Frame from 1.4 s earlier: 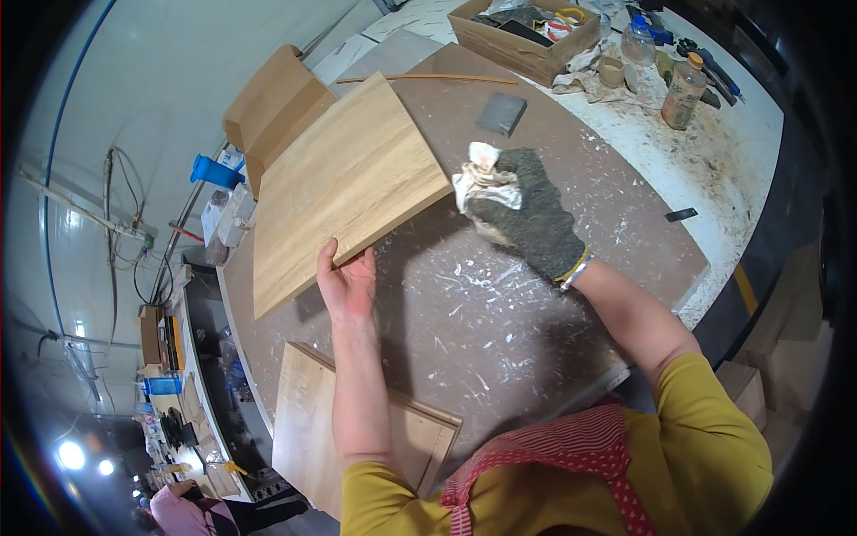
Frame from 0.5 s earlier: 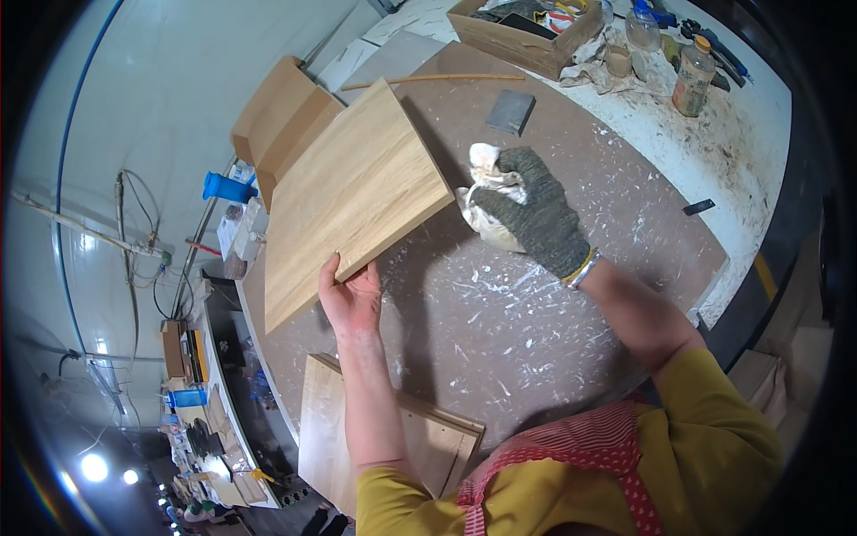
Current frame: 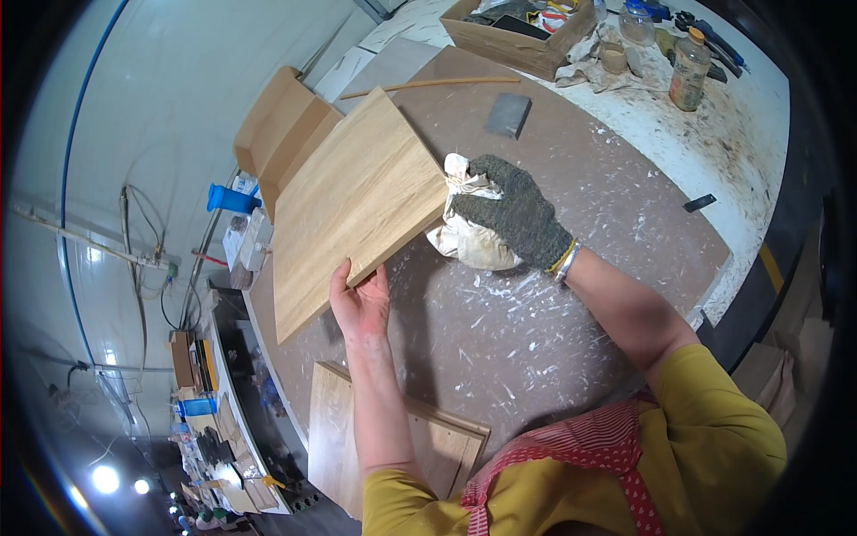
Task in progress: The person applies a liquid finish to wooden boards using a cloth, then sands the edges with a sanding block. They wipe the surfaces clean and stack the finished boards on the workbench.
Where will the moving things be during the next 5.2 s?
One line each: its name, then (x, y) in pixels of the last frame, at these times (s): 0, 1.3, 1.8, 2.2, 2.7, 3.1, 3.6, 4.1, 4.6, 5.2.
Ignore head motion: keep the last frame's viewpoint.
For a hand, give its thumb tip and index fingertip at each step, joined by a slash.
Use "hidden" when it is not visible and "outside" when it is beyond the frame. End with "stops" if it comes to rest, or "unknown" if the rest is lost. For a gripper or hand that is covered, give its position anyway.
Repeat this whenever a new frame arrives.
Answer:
light wooden board: (356, 204) (346, 208) (317, 210) (340, 225) (307, 329) (284, 345) (364, 417) (447, 430) (410, 482) (374, 466)
stained white cloth: (469, 221) (478, 250) (626, 148) (584, 152) stops
left hand: (340, 263)/(349, 246) (319, 276)/(329, 257) (276, 284)/(286, 260) (334, 286)/(340, 269) (259, 465)/(251, 439) (247, 515)/(256, 471) (241, 461)/(240, 442) (268, 480)/(277, 468) outside outside/(321, 524)
right hand: (461, 208)/(466, 181) (474, 247)/(469, 227) (544, 168)/(544, 128) (410, 168)/(403, 180) (434, 239)/(408, 234) (434, 264)/(387, 219) (382, 307)/(360, 294) (359, 342)/(329, 310) (220, 411)/(206, 405) (270, 407)/(260, 394)

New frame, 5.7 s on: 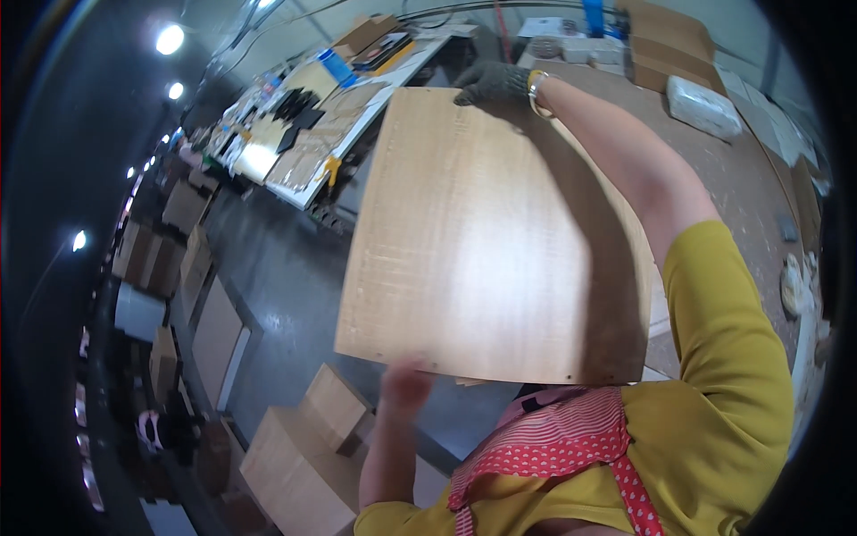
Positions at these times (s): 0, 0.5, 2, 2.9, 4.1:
light wooden board: (495, 241) (466, 265) (569, 248) (544, 256) (544, 256)
stained white cloth: (794, 285) (794, 285) (794, 285) (794, 285) (530, 392)
stack of wooden boards: (584, 261) (584, 261) (578, 293) (548, 282) (548, 282)
left hand: (399, 365)/(424, 328) (474, 361)/(488, 343) (464, 307)/(445, 300) (436, 312)/(427, 300) (498, 397)/(520, 374)
right hand: (455, 103)/(456, 96) (620, 321)/(594, 320) (645, 188)/(636, 175) (743, 254)/(755, 222) (617, 322)/(602, 283)

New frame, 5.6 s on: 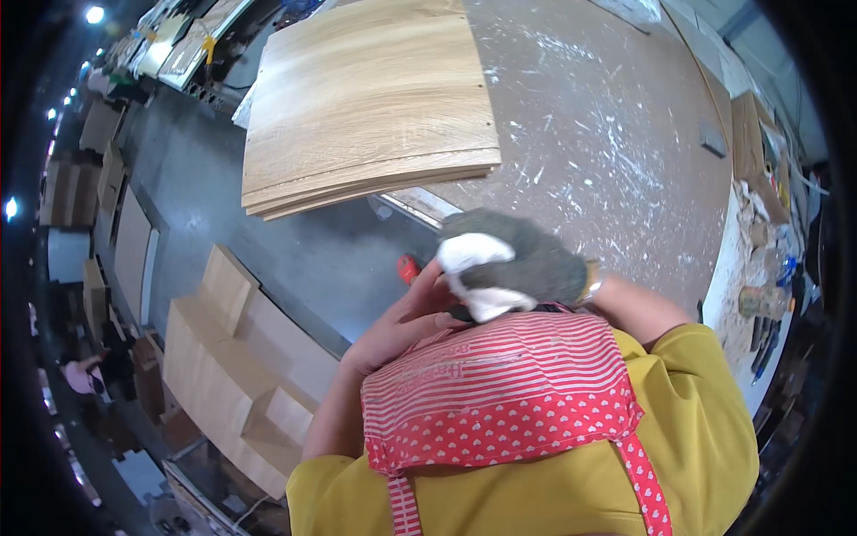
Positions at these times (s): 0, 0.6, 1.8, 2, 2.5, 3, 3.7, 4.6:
light wooden board: (368, 100) (363, 98) (318, 135) (312, 140) (299, 152) (336, 141) (325, 132) (364, 64)
stained white cloth: (479, 275) (695, 214) stops
stack of wooden boards: (371, 123) (363, 119) (320, 134) (312, 138) (300, 147) (321, 140) (324, 129) (337, 14)
left hand: (443, 307)/(442, 250) (290, 190)/(319, 185) (198, 164)/(220, 166) (201, 172)/(225, 169) (225, 195)/(250, 196) (235, 172)/(257, 182) (217, 184)/(239, 181) (165, 117)/(161, 81)
right hand: (480, 276)/(462, 225) (565, 118)/(568, 79) (311, 26)/(337, 30) (303, 31)/(320, 32) (244, 74)/(248, 65) (310, 26)/(315, 16) (319, 31)/(328, 26) outside

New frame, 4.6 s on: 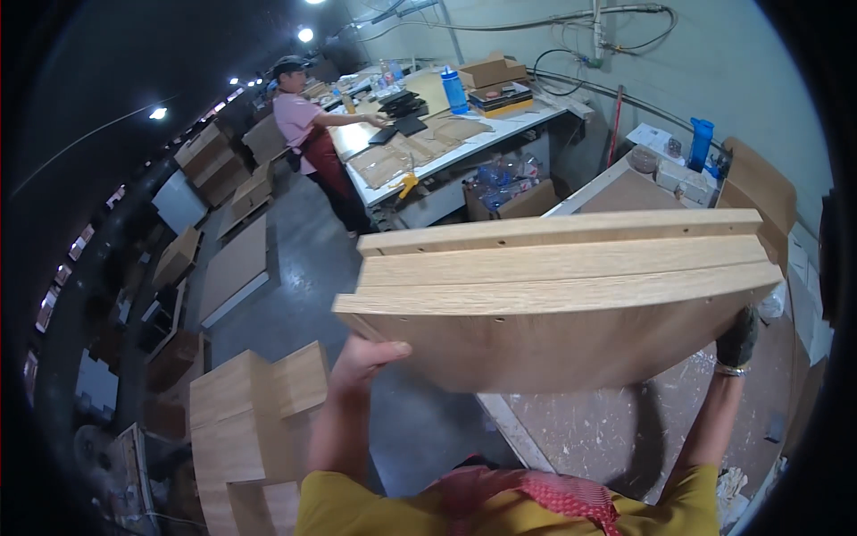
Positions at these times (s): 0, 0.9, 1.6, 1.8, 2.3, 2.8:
light wooden board: (556, 335) (581, 345) (623, 375) (649, 412) (659, 419) (687, 422)
stack of wooden boards: (556, 275) (580, 288) (652, 316) (688, 363) (693, 369) (718, 377)
left hand: (404, 349)/(399, 281) (435, 360)/(437, 292) (501, 335)/(513, 263) (560, 344)/(576, 275) (520, 280)/(531, 234) (478, 243)/(498, 203)
right hand: (734, 288)/(733, 273) (750, 292)/(760, 269) (766, 421)/(786, 408) unknown

